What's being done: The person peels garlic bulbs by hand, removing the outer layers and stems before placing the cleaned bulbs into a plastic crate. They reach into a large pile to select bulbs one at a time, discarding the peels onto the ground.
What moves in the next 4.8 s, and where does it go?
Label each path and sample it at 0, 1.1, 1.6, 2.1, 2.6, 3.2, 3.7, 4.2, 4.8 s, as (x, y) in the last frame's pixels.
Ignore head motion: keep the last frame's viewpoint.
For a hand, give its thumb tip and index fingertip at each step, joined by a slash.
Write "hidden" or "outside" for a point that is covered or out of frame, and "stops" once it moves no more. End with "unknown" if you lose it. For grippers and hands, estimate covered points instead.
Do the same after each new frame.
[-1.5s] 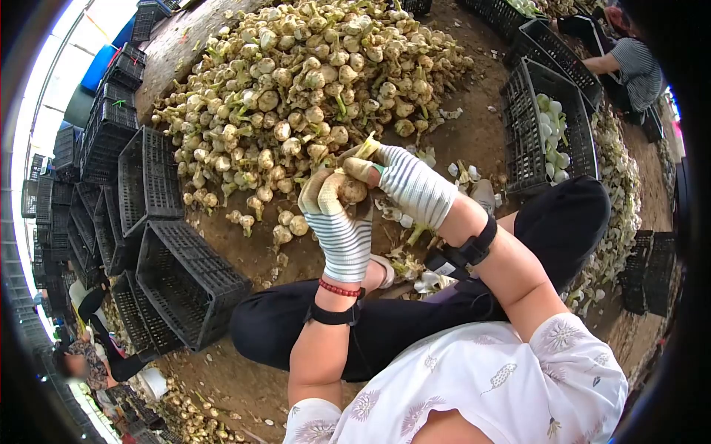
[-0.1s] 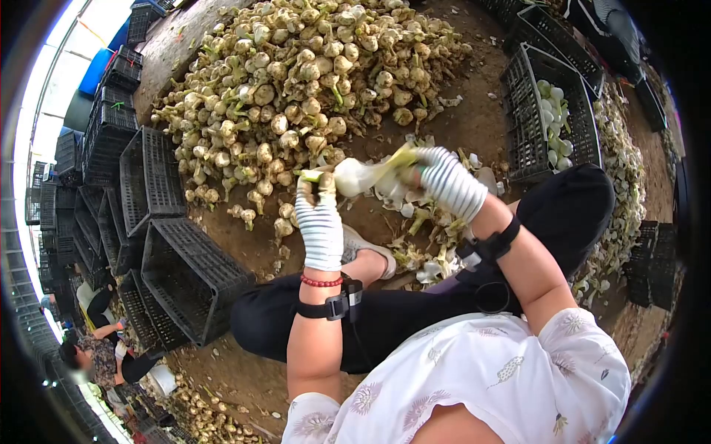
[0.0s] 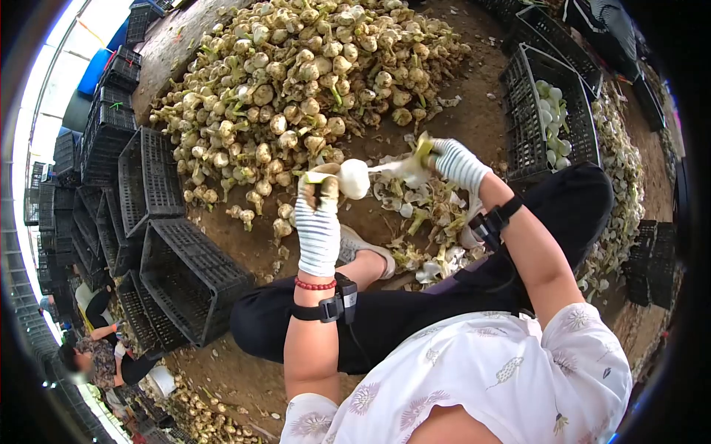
garlic bulb: (353, 179) (552, 101) hidden hidden hidden hidden hidden hidden hidden
garlic bulb: hidden (347, 163) (330, 167) (313, 172) (336, 179) (335, 179) (335, 181) (331, 181) (355, 165)
left hand: (333, 177)/(335, 171) (304, 167)/(301, 156) (302, 177)/(303, 172) (328, 180)/(307, 164) (361, 198)/(319, 157) (355, 200)/(318, 159) (308, 175)/(334, 164) (305, 181)/(311, 177) (351, 182)/(347, 170)
right hand: (422, 161)/(413, 151) (524, 103)/(518, 99) (346, 182)/(348, 164) (344, 146)/(335, 141) (340, 154)/(333, 153) (343, 158)/(336, 157) (376, 178)/(362, 174) (415, 171)/(408, 156) (376, 163)/(380, 157)

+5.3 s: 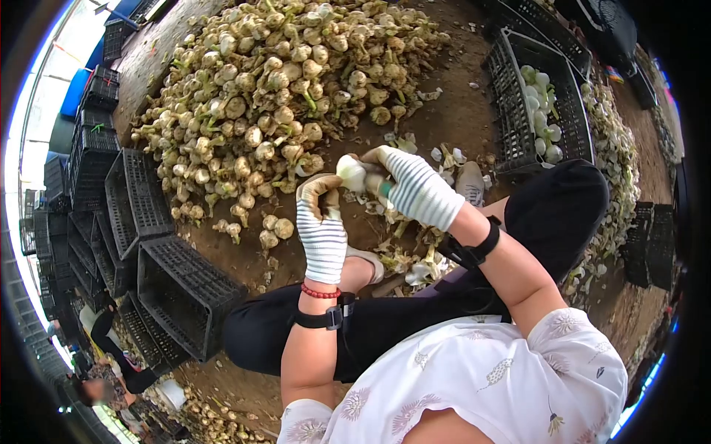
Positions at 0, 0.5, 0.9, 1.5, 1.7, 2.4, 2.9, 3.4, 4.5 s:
garlic bulb: (352, 172) (376, 174) (543, 97) hidden hidden hidden hidden hidden hidden
garlic bulb: hidden hidden hidden (344, 91) (308, 154) (320, 193) (312, 197) (341, 195) (338, 197)
left hand: (335, 189)/(335, 183) (355, 189)/(352, 175) (341, 183)/(318, 159) (309, 172)/(306, 163) (307, 166)/(297, 155) (342, 206)/(299, 182) (284, 196)/(296, 180) (327, 187)/(322, 183) (322, 177)/(318, 166)
right hand: (372, 180)/(366, 159) (387, 189)/(374, 140) (518, 95)/(519, 92) (346, 94)/(352, 89) (321, 165)/(318, 135) (329, 189)/(315, 173) (340, 192)/(328, 185) (366, 202)/(352, 193) (355, 186)/(339, 166)

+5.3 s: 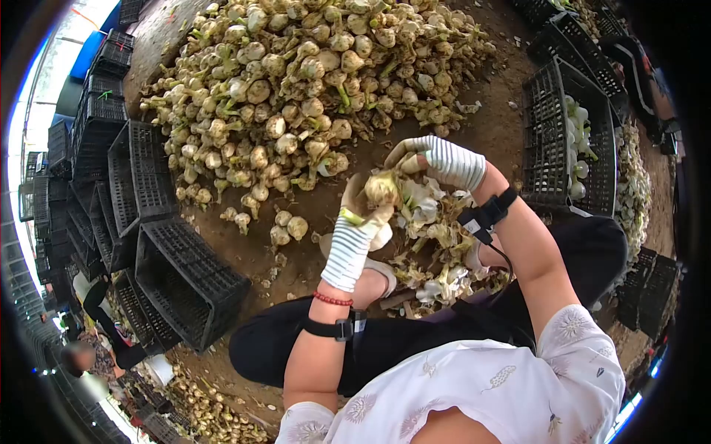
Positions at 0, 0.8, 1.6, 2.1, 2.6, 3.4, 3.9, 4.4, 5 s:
garlic bulb: (379, 234) (364, 270) (366, 270) (380, 260) (349, 257) (388, 283) (365, 278) (436, 227) hidden
garlic bulb: (380, 189) (367, 204) (371, 206) (381, 190) (365, 195) (380, 195) (391, 197) (415, 188) hidden
left hand: (383, 204)/(362, 176) (395, 252)/(354, 213) (347, 234)/(368, 218) (391, 225)/(369, 209) (337, 223)/(342, 217) (389, 257)/(402, 239) (384, 247)/(390, 241) (404, 227)/(413, 188) (358, 196)/(376, 175)
right hand: (404, 165)/(391, 162) (387, 234)/(377, 208) (402, 235)/(389, 222) (413, 225)/(403, 213) (450, 208)/(444, 196) (415, 223)/(421, 214) (450, 225)/(444, 199) (452, 188)/(427, 191) (509, 131)/(501, 128)

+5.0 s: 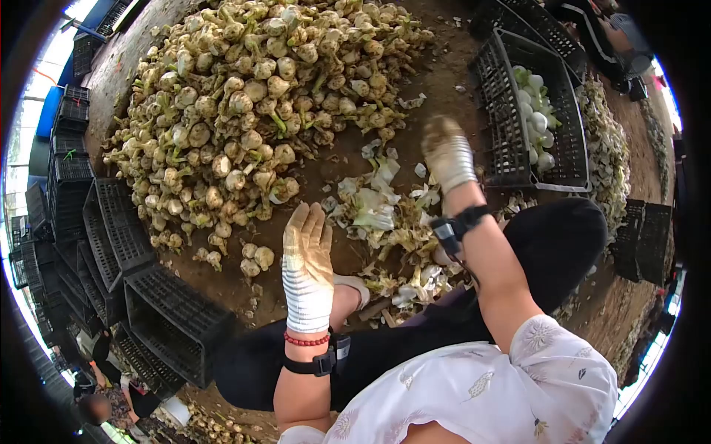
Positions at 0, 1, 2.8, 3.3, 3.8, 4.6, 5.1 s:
garlic bulb: hidden (280, 250) (304, 267) (295, 267) (313, 254) (321, 249) (300, 246)
garlic bulb: hidden hidden hidden (387, 156) (387, 156) (387, 156) (346, 178)
left hand: (285, 233)/(305, 206) (301, 258)/(262, 238) (276, 268)/(277, 251) (268, 274)/(274, 264) (310, 265)/(297, 251) (318, 265)/(304, 258) (284, 232)/(289, 228)
right hand: (450, 121)/(442, 120) (298, 242)/(290, 226) (337, 279)/(320, 265) (389, 230)/(377, 218) (324, 256)/(317, 238) (379, 224)/(360, 206) (382, 144)/(384, 134)

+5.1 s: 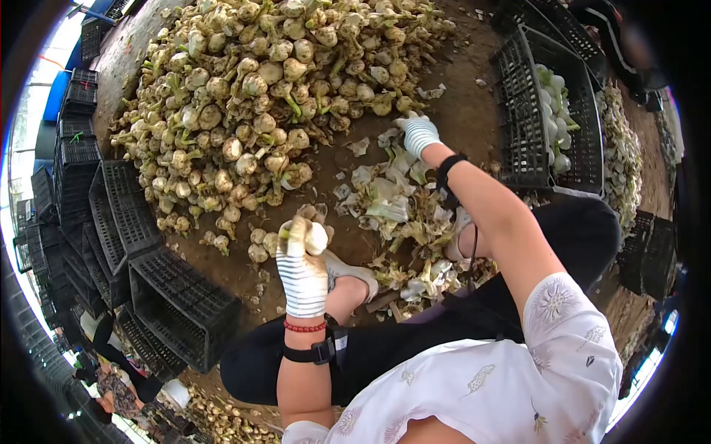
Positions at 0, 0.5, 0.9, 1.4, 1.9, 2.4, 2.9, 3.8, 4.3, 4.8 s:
garlic bulb: (313, 238) (313, 229) (303, 273) (311, 303) (300, 274) (311, 286) (322, 296) (328, 266) hidden hidden
garlic bulb: (365, 168) (312, 195) (299, 272) (303, 295) (325, 272) (344, 277) (329, 286) (328, 248) hidden hidden
garlic bulb: hidden hidden hidden hidden hidden hidden hidden hidden (361, 105) (374, 121)
left hand: (297, 222)/(303, 218) (328, 213)/(308, 191) (328, 258)/(291, 235) (304, 283)/(295, 250) (321, 251)/(302, 241) (335, 267)/(328, 260) (336, 278)/(332, 272) (324, 245)/(311, 224) (301, 227)/(297, 204) (313, 220)/(306, 202)
right hand: (400, 134)/(402, 124) (333, 181)/(323, 175) (301, 247)/(301, 221) (326, 256)/(322, 242) (354, 250)/(351, 239) (374, 242)/(362, 234) (348, 258)/(350, 246) (341, 226)/(329, 219) outside (384, 118)/(382, 109)

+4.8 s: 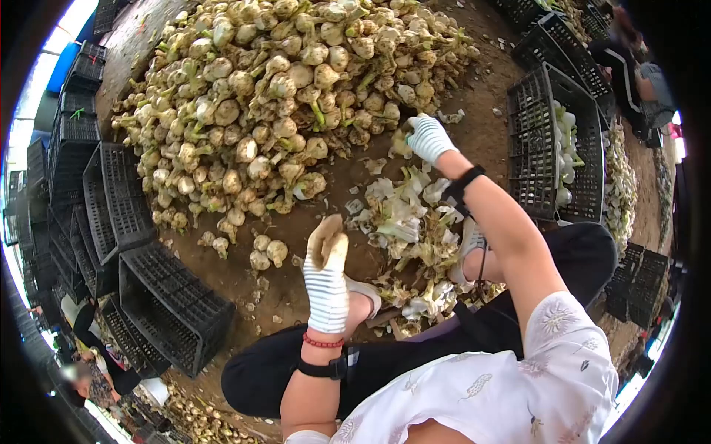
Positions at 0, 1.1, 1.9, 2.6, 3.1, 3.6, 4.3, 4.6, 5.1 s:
garlic bulb: (404, 142) (370, 324) (366, 294) (382, 297) (389, 292) (562, 195) hidden hidden hidden
garlic bulb: hidden hidden hidden hidden hidden hidden (391, 171) (353, 241) (362, 292)
left hand: (343, 239)/(334, 219) (365, 312)/(353, 264) (329, 275)/(329, 266) (373, 290)/(363, 282) (361, 294)/(357, 294) (372, 268)/(348, 234) (365, 229)/(355, 208) (369, 257)/(341, 224) (382, 298)/(344, 274)
right hand: (410, 139)/(407, 130) (400, 279)/(387, 266) (434, 241)/(431, 211) (412, 256)/(414, 245) (454, 215)/(454, 215) (549, 167)/(534, 149) (422, 161)/(409, 153) (388, 221)/(368, 193) (377, 290)/(358, 269)

